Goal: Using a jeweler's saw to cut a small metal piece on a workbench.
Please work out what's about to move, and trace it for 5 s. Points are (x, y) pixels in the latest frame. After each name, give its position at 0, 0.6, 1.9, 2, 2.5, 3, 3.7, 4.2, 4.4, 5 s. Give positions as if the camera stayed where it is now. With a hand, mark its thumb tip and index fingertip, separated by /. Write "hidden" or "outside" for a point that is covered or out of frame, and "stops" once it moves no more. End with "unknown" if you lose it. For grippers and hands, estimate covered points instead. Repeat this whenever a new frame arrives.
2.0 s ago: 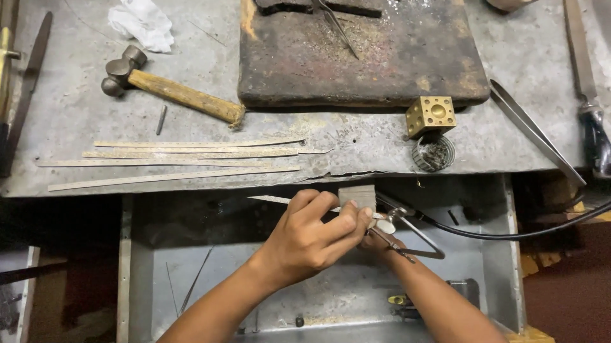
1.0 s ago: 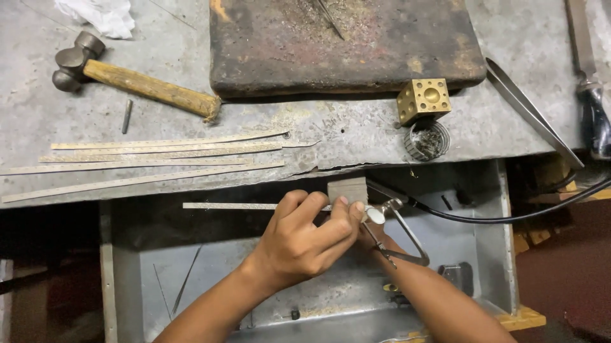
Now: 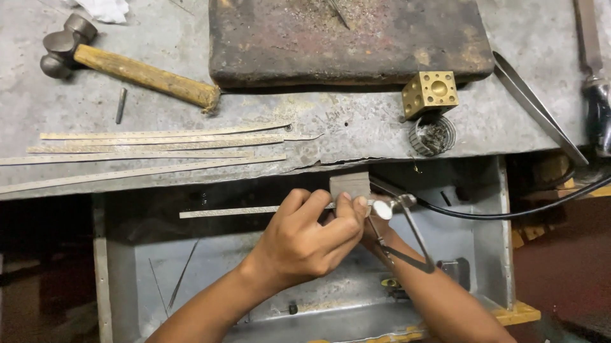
jeweler's saw: (405, 222) (399, 215) (397, 213) (417, 222) (394, 211) (415, 221) (422, 235) (420, 235) (423, 240) (402, 228)
thin patterned metal strip: (274, 210) (274, 211) (275, 213) (275, 213) (274, 212) (275, 210) (277, 198) (274, 197) (280, 197) (282, 195)
left hand: (364, 208)/(353, 206) (362, 205)/(352, 205) (363, 206)/(350, 206) (365, 203)/(352, 206) (363, 208)/(349, 208) (363, 203)/(355, 203) (359, 203)/(356, 209) (353, 201)/(359, 205) stops
right hand: (370, 199)/(368, 205) (369, 200)/(367, 205) (365, 204)/(365, 208) (364, 205)/(364, 209) (363, 204)/(364, 207) (362, 207)/(363, 209) stops

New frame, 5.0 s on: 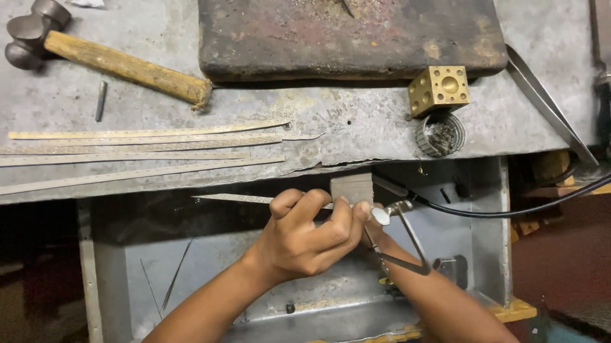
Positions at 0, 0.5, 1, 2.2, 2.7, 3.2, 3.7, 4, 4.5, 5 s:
jeweler's saw: (401, 227) (426, 229) (401, 226) (405, 222) (419, 224) (411, 216) (418, 223) (415, 221) (413, 215) (425, 212)
thin patterned metal strip: (281, 201) (283, 201) (291, 202) (291, 202) (305, 202) (302, 202) (308, 203) stops
right hand: (359, 209)/(362, 209) (358, 212)/(361, 211) (359, 212)/(363, 211) (359, 219)/(364, 215) (360, 219)/(365, 215) (360, 224)/(365, 219) (346, 217)/(353, 210) (346, 219)/(352, 211) (343, 206)/(353, 204) (342, 206)/(352, 205)

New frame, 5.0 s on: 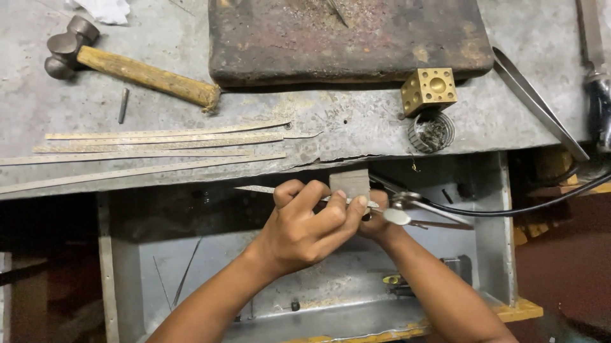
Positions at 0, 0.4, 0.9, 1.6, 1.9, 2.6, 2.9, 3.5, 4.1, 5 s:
jeweler's saw: (425, 210) (438, 206) (409, 211) (434, 222) (437, 217) (431, 210) (435, 206) (416, 200) (409, 192) (417, 202)
right hand: (343, 205)/(353, 204) (342, 204)/(352, 204) (332, 212)/(341, 213) (331, 211)/(341, 214) (337, 203)/(347, 207) (341, 203)/(352, 210) (342, 202)/(355, 213) (338, 199)/(353, 209) (349, 209)/(355, 213) (321, 215)/(324, 215)

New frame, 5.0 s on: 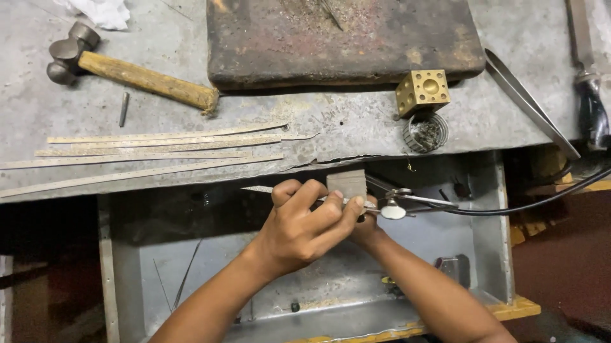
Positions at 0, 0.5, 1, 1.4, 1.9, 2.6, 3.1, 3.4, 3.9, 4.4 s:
jeweler's saw: (412, 200) (412, 197) (396, 192) (399, 181) (405, 198) (391, 178) (377, 217) (396, 206) (391, 210) (372, 222)
right hand: (317, 214)/(321, 214) (332, 204)/(335, 207) (344, 198)/(345, 203) (342, 194)/(342, 200) (330, 201)/(335, 211) (342, 200)/(334, 205) (355, 189)/(349, 188) (349, 194)/(352, 201) (347, 195)/(348, 202) (344, 191)/(350, 206)

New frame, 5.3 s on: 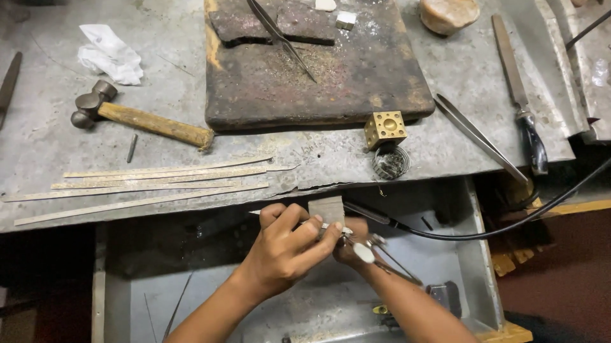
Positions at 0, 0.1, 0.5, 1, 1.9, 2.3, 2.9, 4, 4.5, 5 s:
jeweler's saw: (382, 255) (390, 288) (426, 243) (383, 257) (375, 235) (375, 239) (373, 240) (373, 228) (372, 234) (371, 233)
thin patterned metal strip: (301, 221) (301, 219) (304, 218) (263, 233) (258, 244) (258, 243) (258, 243) (259, 241) (259, 245) (257, 246)
left hand: (326, 225)/(338, 227) (328, 225)/(339, 225) (326, 219)/(352, 223) (337, 224)/(340, 220) (338, 232)/(335, 218) (338, 227)/(328, 224) (336, 225)/(332, 220) (339, 227)/(333, 218) (342, 225)/(326, 228) (341, 227)/(323, 232)
right hand: (340, 227)/(339, 229) (342, 238)/(345, 242) (352, 226)/(356, 233) (343, 224)/(346, 242) (335, 223)/(344, 241) (331, 224)/(344, 243) (333, 224)/(343, 244) (335, 224)/(339, 239) (333, 223)/(346, 242) (331, 225)/(343, 247)

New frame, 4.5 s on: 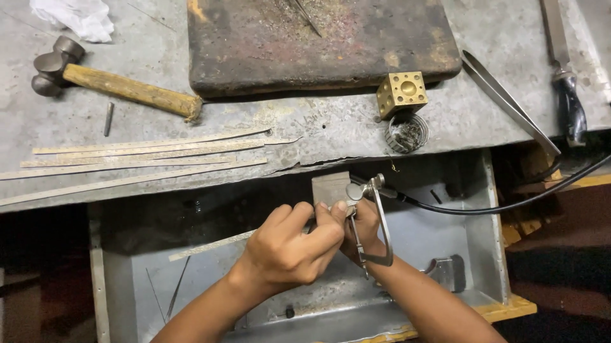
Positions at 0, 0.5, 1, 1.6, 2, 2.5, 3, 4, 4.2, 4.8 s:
jeweler's saw: (377, 213) (377, 212) (372, 229) (368, 225) (381, 237) (368, 223) (379, 239) (387, 231) (381, 224) (393, 236)
thin patterned metal strip: (254, 233) (252, 235) (250, 238) (251, 234) (249, 235) (250, 232) (251, 230) (254, 223) (251, 221) (250, 211)
left hand: (346, 211)/(328, 214) (345, 213)/(325, 218) (343, 217)/(323, 223) (338, 215)/(321, 225) (342, 218)/(325, 220) (338, 219)/(321, 225) (341, 221)/(326, 221) (338, 214)/(340, 209) (329, 210)/(338, 213) (310, 208)/(341, 213)
right hand: (336, 202)/(350, 221) (333, 204)/(347, 226) (339, 202)/(345, 215) (339, 211)/(351, 221) (342, 205)/(350, 219) (337, 208)/(348, 225) (339, 206)/(345, 207) (337, 208)/(339, 220) (337, 206)/(341, 220) (343, 209)/(346, 223)

